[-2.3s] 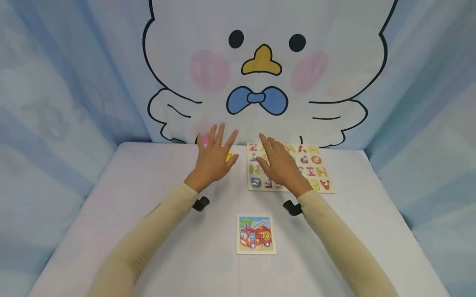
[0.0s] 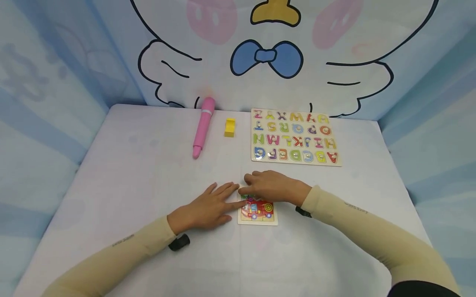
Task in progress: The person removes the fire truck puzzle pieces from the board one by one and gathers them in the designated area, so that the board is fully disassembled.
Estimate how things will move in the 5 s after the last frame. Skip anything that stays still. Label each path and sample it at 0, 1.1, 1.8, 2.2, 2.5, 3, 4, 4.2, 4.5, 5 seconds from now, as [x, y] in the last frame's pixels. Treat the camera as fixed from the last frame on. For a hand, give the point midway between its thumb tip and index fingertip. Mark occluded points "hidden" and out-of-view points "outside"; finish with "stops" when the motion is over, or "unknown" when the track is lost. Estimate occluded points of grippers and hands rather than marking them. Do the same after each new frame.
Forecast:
green tree and sky corner puzzle piece: [247, 196] [246, 197] [247, 191] [266, 179] [283, 183] [282, 180] hidden hidden hidden hidden
right hand: [249, 196] [246, 197] [245, 193] [265, 182] [282, 184] [279, 181] [258, 196] stops

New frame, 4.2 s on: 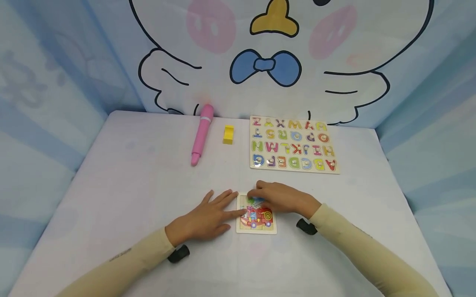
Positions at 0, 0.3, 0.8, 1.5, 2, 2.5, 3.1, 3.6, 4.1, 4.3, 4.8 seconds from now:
sky, tree and ladder edge puzzle piece: [256, 201] [256, 201] [255, 199] [294, 188] [293, 186] hidden hidden [295, 187] stops
blue sky and ladder corner puzzle piece: [267, 201] [267, 201] [267, 201] [267, 201] [267, 201] [267, 201] [267, 201] [266, 198] [305, 186] [311, 191] [308, 188]
right hand: [255, 202] [254, 202] [254, 200] [295, 189] [292, 187] [275, 192] [264, 201] [264, 200] [305, 185] [310, 189] [305, 186]

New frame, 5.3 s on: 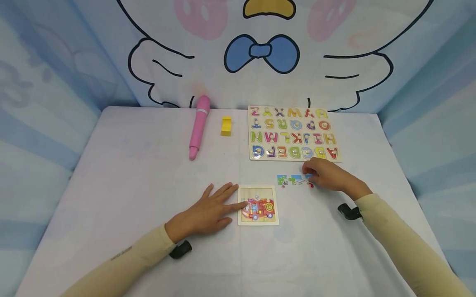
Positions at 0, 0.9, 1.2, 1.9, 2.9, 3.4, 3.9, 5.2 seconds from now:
truck windshield puzzle piece: [248, 205] [248, 205] [248, 204] [246, 203] [284, 196] [285, 195] hidden hidden
right hand: [307, 177] [248, 202] [246, 203] [246, 202] [285, 194] [284, 193] [272, 191] [256, 203]

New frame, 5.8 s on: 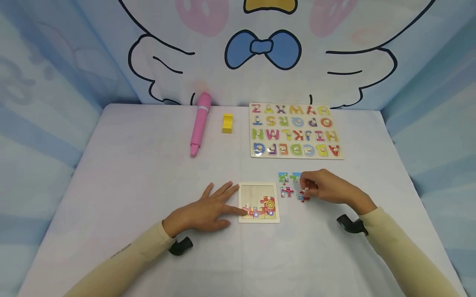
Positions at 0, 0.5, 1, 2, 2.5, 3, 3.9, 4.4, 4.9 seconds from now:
yellow hose reel puzzle piece: [270, 203] [270, 203] [270, 203] [269, 203] [270, 201] [316, 193] stops
right hand: [303, 193] [299, 189] [299, 188] [267, 202] [272, 201] [314, 195] [309, 191] [290, 188] [250, 211]

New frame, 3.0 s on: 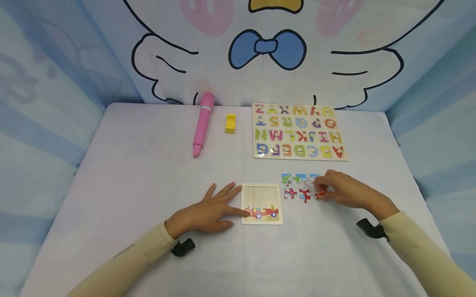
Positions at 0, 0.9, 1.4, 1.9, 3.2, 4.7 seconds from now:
truck bumper corner puzzle piece: [251, 216] [251, 216] [251, 216] [251, 214] [258, 210] [291, 207]
right hand: [318, 196] [313, 193] [293, 189] [253, 212] [262, 210] [292, 204]

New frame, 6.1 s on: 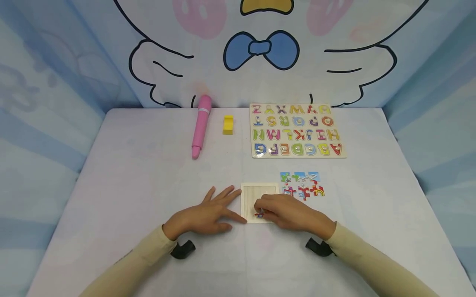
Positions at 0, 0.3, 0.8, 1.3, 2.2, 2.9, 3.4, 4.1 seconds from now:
truck front wheel puzzle piece: [260, 214] [291, 205] [306, 207] [303, 206] hidden hidden [306, 206] [306, 206]
truck rear wheel corner puzzle piece: [273, 213] [273, 213] [273, 213] [273, 213] [273, 213] [274, 214] [325, 204] [320, 204]
right hand: [261, 215] [291, 206] [307, 207] [301, 206] [272, 212] [277, 214] [319, 207] [316, 206]

